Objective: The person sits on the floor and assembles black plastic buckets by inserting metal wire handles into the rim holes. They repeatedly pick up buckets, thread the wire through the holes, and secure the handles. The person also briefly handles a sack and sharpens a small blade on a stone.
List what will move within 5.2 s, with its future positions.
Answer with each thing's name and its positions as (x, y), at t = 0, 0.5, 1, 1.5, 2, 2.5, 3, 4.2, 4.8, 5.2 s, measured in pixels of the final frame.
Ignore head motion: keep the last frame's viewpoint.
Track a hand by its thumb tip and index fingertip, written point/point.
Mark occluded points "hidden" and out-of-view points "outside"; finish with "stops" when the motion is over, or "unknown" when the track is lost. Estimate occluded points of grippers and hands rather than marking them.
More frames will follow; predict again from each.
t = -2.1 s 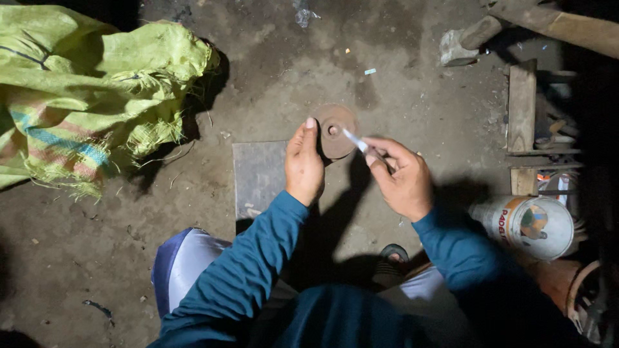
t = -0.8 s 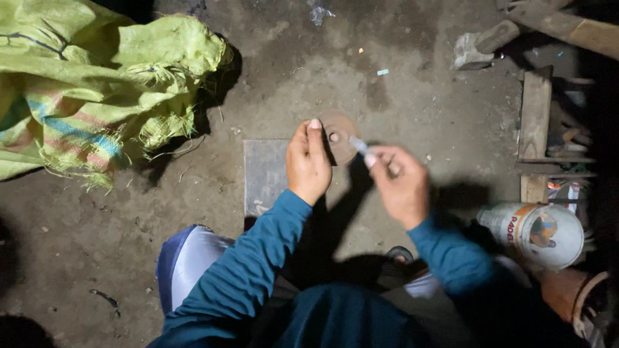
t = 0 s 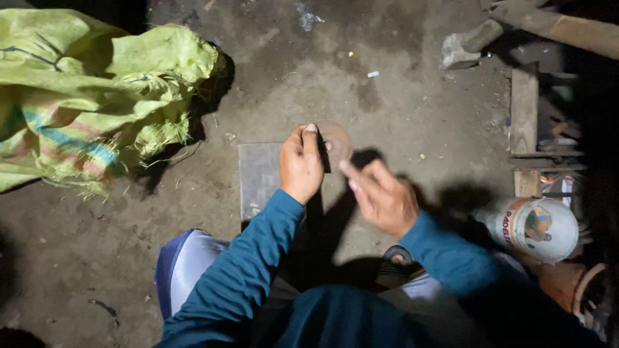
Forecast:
round brown sharpening disc: (328, 146) (331, 147) (328, 148) (330, 146) (326, 143) (325, 143) (301, 143) (294, 164) stops
small steel blade: (349, 170) (346, 171) (348, 174) (350, 167) (354, 148) (346, 139) (346, 142) (308, 160) (311, 175) (310, 174)
left hand: (312, 126)/(321, 136) (316, 123)/(322, 135) (316, 124)/(320, 135) (318, 121)/(323, 134) (315, 120)/(318, 132) (311, 122)/(316, 133) (292, 128)/(292, 131) (305, 179)/(284, 151) stops
right hand: (356, 178)/(344, 158) (357, 179)/(343, 159) (356, 179)/(343, 159) (357, 175)/(346, 158) (357, 166)/(348, 146) (351, 162)/(342, 143) (349, 152)/(344, 138) (318, 176)/(308, 166) stops

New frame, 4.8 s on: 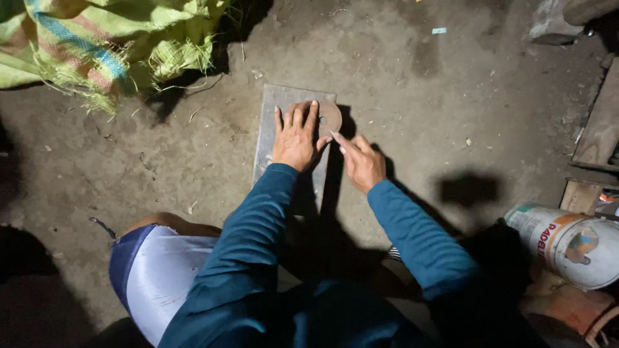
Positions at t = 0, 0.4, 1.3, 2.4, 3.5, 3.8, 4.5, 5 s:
small steel blade: (338, 137) (338, 135) (337, 115) (339, 115) (370, 139) (350, 127) (344, 136) (340, 122)
right hand: (345, 143)/(336, 129) (345, 143)/(336, 128) (346, 133)/(337, 120) (349, 131)/(339, 119) (376, 151)/(368, 138) (357, 134)/(356, 135) (350, 136)/(353, 134) (349, 132)/(352, 131)

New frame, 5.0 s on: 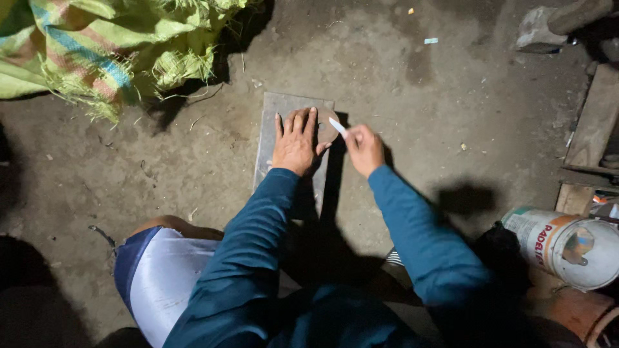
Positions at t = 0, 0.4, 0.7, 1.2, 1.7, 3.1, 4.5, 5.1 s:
small steel blade: (339, 127) (338, 130) (340, 136) (338, 118) (338, 115) (338, 120) (342, 143) (342, 125)
right hand: (347, 136)/(351, 136) (347, 137)/(351, 137) (346, 140)/(351, 140) (347, 127)/(351, 126) (348, 121)/(352, 120) (348, 127)/(352, 125) (349, 148)/(355, 148) (352, 140)/(342, 124)

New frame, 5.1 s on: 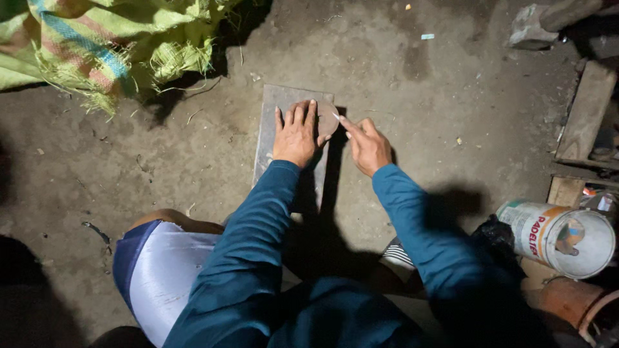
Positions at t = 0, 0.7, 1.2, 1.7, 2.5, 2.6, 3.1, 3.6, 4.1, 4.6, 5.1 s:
round brown sharpening disc: (321, 118) (323, 118) (321, 118) (322, 118) (322, 117) (321, 119) (322, 119) (321, 118) (357, 122) (550, 197) (561, 231)
small steel blade: (340, 119) (343, 137) (339, 129) (346, 125) (339, 117) (337, 114) (339, 127) (363, 93) (377, 118) hidden hidden
left hand: (328, 138)/(311, 100) (329, 138)/(313, 100) (329, 137)/(312, 99) (329, 138)/(312, 100) (330, 139)/(312, 100) (330, 138)/(312, 99) (327, 138)/(310, 99) (329, 139)/(311, 100) (370, 150)/(344, 101) (283, 103)/(247, 88) (276, 107)/(243, 99)
right hand: (351, 134)/(341, 119) (349, 147)/(339, 132) (351, 144)/(339, 130) (353, 132)/(354, 127) (347, 125)/(351, 121) (348, 124)/(351, 122) (347, 133)/(349, 129) (368, 105)/(370, 103) (364, 122)/(368, 129) (552, 199)/(543, 195) (533, 241)/(537, 247)

